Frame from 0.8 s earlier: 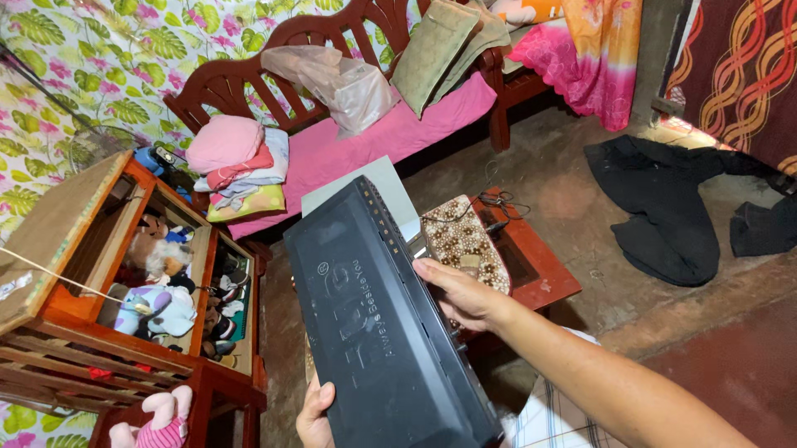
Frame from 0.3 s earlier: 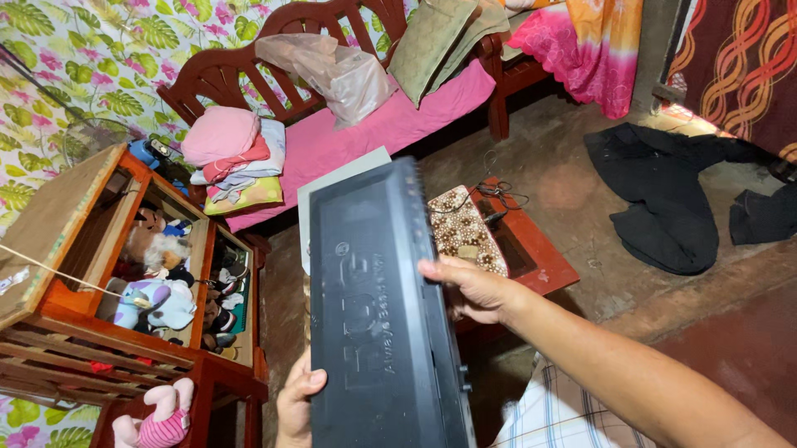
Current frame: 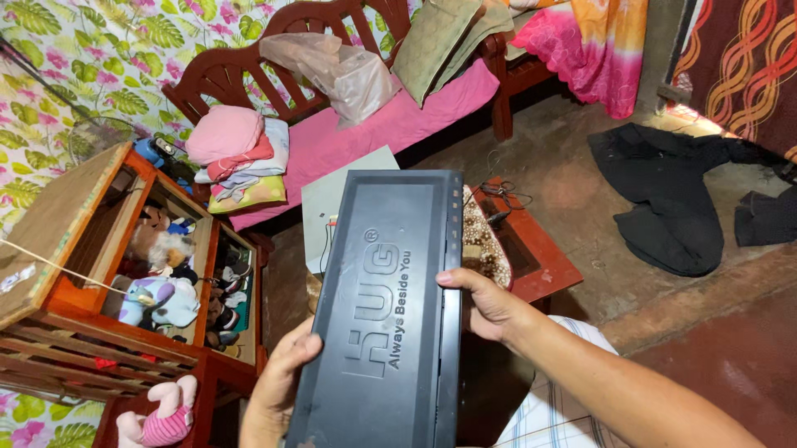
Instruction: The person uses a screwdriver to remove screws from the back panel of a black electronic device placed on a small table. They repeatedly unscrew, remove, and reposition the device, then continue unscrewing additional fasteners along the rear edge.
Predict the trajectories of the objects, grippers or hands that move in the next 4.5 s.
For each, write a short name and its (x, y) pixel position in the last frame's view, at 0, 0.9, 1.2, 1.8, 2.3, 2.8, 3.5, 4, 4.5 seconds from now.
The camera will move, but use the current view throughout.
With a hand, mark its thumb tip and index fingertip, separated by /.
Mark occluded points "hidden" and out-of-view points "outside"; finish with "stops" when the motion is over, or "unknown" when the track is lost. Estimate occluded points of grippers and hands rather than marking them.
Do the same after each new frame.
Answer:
black DVD player: (384, 311) (378, 229) (383, 217) (391, 210) (462, 162) (399, 210) (428, 190) (436, 190) (411, 189)
red-handled screwdriver: hidden hidden (278, 315) (263, 294) (280, 293) (271, 310) (342, 283) (354, 282) (288, 273)
left hand: (312, 336)/(345, 316) (285, 320)/(297, 313) (275, 280)/(286, 284) (261, 258)/(274, 265) (271, 245)/(293, 257) (271, 268)/(285, 277) (379, 276)/(325, 244) (389, 290)/(332, 238) (307, 259)/(299, 248)
right hand: (442, 276)/(420, 279) (402, 231)/(394, 224) (410, 202)/(391, 212) (425, 196)/(406, 201) (497, 170)/(461, 174) (439, 203)/(420, 208) (476, 171)/(460, 167) (484, 167)/(467, 167) (436, 185)/(426, 180)

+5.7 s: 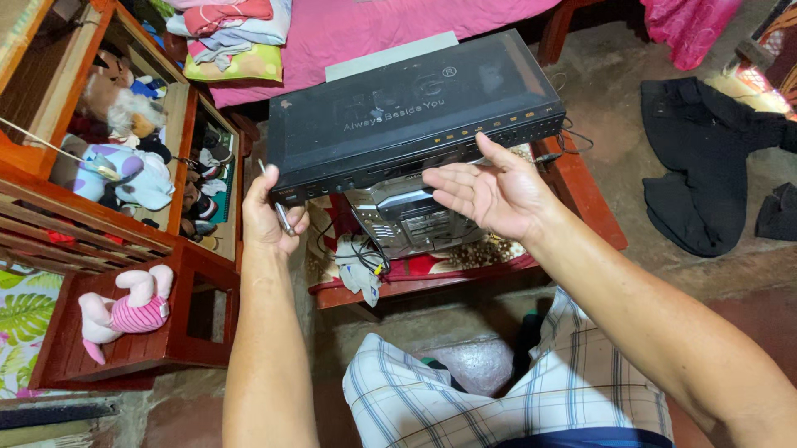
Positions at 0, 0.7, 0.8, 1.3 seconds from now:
red-handled screwdriver: (280, 212) (262, 239) (259, 242) (248, 258)
small gray-white cloth: (357, 270) (355, 267) (359, 273) (286, 237)
left hand: (262, 168)/(288, 179) (362, 270)/(343, 267) (357, 263)/(343, 260) (268, 247)/(263, 245)
right hand: (483, 135)/(438, 168) (548, 305)/(545, 295) (547, 316)/(544, 304) (541, 314)/(541, 309)

